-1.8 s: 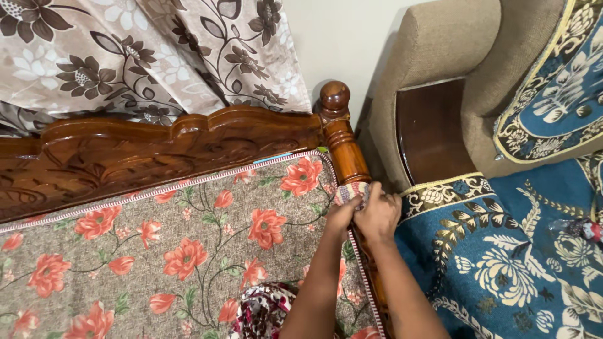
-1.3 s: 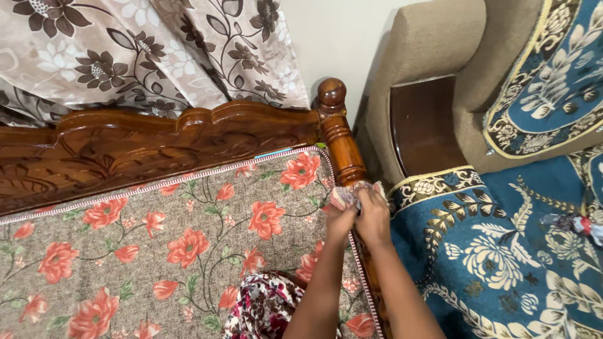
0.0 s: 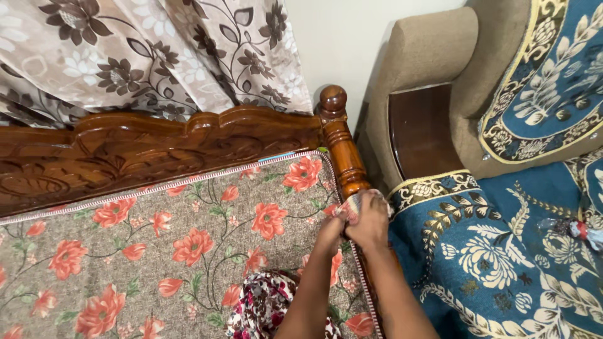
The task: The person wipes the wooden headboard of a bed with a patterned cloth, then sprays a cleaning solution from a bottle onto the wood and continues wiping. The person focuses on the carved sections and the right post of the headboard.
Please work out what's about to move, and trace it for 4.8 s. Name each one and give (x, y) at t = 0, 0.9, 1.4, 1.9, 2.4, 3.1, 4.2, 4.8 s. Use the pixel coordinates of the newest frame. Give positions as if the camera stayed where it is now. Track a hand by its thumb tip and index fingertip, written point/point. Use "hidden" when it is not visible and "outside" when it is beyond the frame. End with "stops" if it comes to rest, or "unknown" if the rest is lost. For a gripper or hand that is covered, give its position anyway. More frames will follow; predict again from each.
striped pink and beige cloth: (356, 204) (381, 182) (387, 240) (386, 219) (391, 222) (350, 184) (354, 173) (353, 181)
left hand: (344, 213)/(349, 215) (327, 199)/(338, 205) (320, 203)/(333, 208) (324, 196)/(335, 206) (329, 196)/(341, 206) (322, 195)/(333, 203) (338, 183)/(356, 185) (354, 179)/(337, 183)
right hand: (351, 217)/(363, 190) (372, 189)/(380, 169) (397, 240)/(382, 235) (397, 225)/(382, 216) (396, 226)/(390, 210) (358, 195)/(351, 182) (347, 190)/(342, 178) (362, 191)/(357, 183)

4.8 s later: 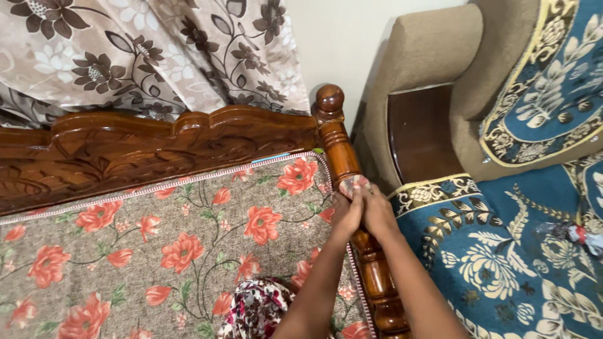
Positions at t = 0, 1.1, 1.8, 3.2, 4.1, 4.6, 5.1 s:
striped pink and beige cloth: (354, 186) (432, 175) stops
clear spray bottle with white nozzle: hidden hidden outside outside outside (89, 279) (343, 237)
left hand: (356, 183)/(338, 187) (361, 204)/(350, 183) (251, 255)/(239, 238) outside outside (114, 265)/(109, 262) (276, 206)/(276, 206)
right hand: (364, 196)/(359, 188) (361, 198)/(355, 176) (264, 273)/(258, 242) (65, 331)/(52, 312) (16, 317)/(44, 289) (140, 259)/(156, 230) (337, 191)/(344, 180)

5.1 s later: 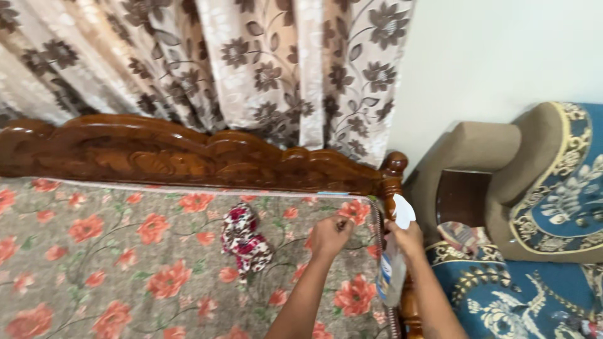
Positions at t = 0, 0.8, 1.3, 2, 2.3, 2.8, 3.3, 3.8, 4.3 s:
clear spray bottle with white nozzle: (394, 259) (431, 249) (413, 229) (406, 230) (404, 227) (409, 217) (400, 208) (367, 199) (343, 193)
left hand: (352, 222)/(348, 222) (377, 218)/(371, 212) (424, 246)/(403, 211) (409, 249)/(400, 229) (408, 245)/(401, 227) (414, 233)/(406, 222) (405, 226)/(396, 211) (387, 211)/(366, 197) (334, 195)/(315, 179)
right hand: (389, 224)/(394, 218) (407, 206)/(411, 206) (404, 193)/(406, 199) (404, 197)/(404, 204) (403, 196)/(406, 205) (407, 186)/(410, 193) (395, 179)/(400, 181) (353, 178)/(358, 178) (324, 168)/(328, 164)

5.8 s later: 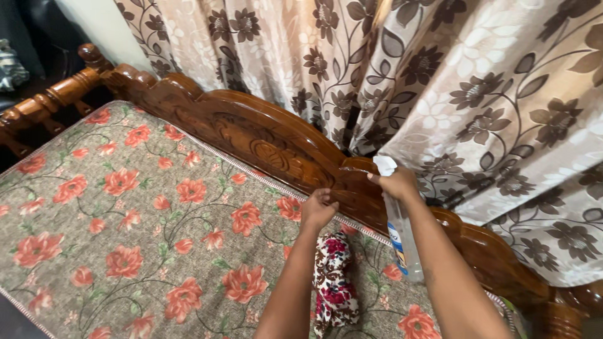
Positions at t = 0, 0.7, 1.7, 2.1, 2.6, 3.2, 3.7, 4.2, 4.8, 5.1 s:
clear spray bottle with white nozzle: (399, 224) (355, 192) (342, 183) (401, 242) (487, 312) outside outside (354, 269) (199, 209) (180, 211)
left hand: (337, 205)/(327, 192) (303, 193)/(293, 180) (285, 191)/(276, 177) (322, 215)/(313, 200) (385, 250)/(376, 230) (434, 294)/(424, 273) outside/(455, 301) (354, 275)/(341, 248) (214, 224)/(199, 203) (191, 224)/(184, 204)
right hand: (370, 177)/(383, 171) (329, 156)/(341, 149) (315, 148)/(328, 144) (371, 194)/(382, 195) (450, 240)/(463, 239) (529, 303)/(551, 314) (488, 303)/(492, 298) (333, 245)/(345, 225) (204, 214)/(212, 201) (198, 222)/(200, 204)

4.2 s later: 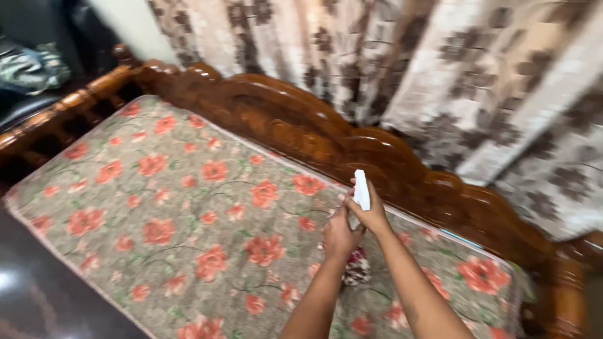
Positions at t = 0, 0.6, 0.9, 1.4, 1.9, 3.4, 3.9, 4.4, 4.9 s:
white and magenta floral cloth: (355, 266) (355, 266) (355, 266) (355, 266) (355, 266) (387, 140) (423, 175) (376, 139) (407, 153)
clear spray bottle with white nozzle: (357, 207) (231, 180) (217, 185) (208, 187) (206, 197) (215, 204) stops
left hand: (363, 225)/(350, 202) (239, 195)/(225, 178) (219, 196)/(212, 180) (220, 195)/(202, 178) (262, 216)/(237, 206) (364, 163)/(360, 143) (367, 180)/(361, 137) (355, 173)/(355, 146) (341, 161)/(352, 128)
right hand: (342, 200)/(353, 184) (230, 187)/(236, 177) (226, 196)/(226, 182) (226, 197)/(228, 179) (274, 214)/(278, 197) (365, 161)/(371, 137) (416, 190)/(437, 178) (359, 160)/(372, 143) (396, 166)/(420, 162)

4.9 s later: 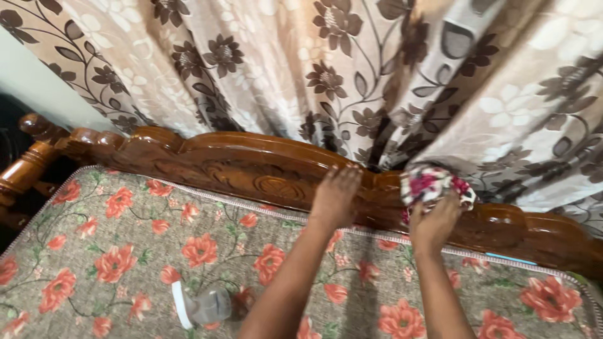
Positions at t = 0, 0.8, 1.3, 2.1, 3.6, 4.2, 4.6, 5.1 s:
white and magenta floral cloth: (434, 190) (307, 159) (351, 171) (246, 144) (321, 167) (339, 190) (276, 173) (323, 186)
left hand: (354, 213)/(358, 169) (246, 171)/(236, 128) (240, 171)/(240, 130) (205, 171)/(191, 137) (271, 164)/(264, 135) (242, 184)/(236, 175) (236, 190)/(244, 183) (248, 188)/(263, 176)
right hand: (419, 201)/(447, 192) (281, 158)/(299, 142) (339, 180)/(367, 160) (232, 156)/(228, 135) (321, 185)/(303, 174) (345, 197)/(318, 187) (287, 177)/(256, 173) (329, 193)/(300, 184)

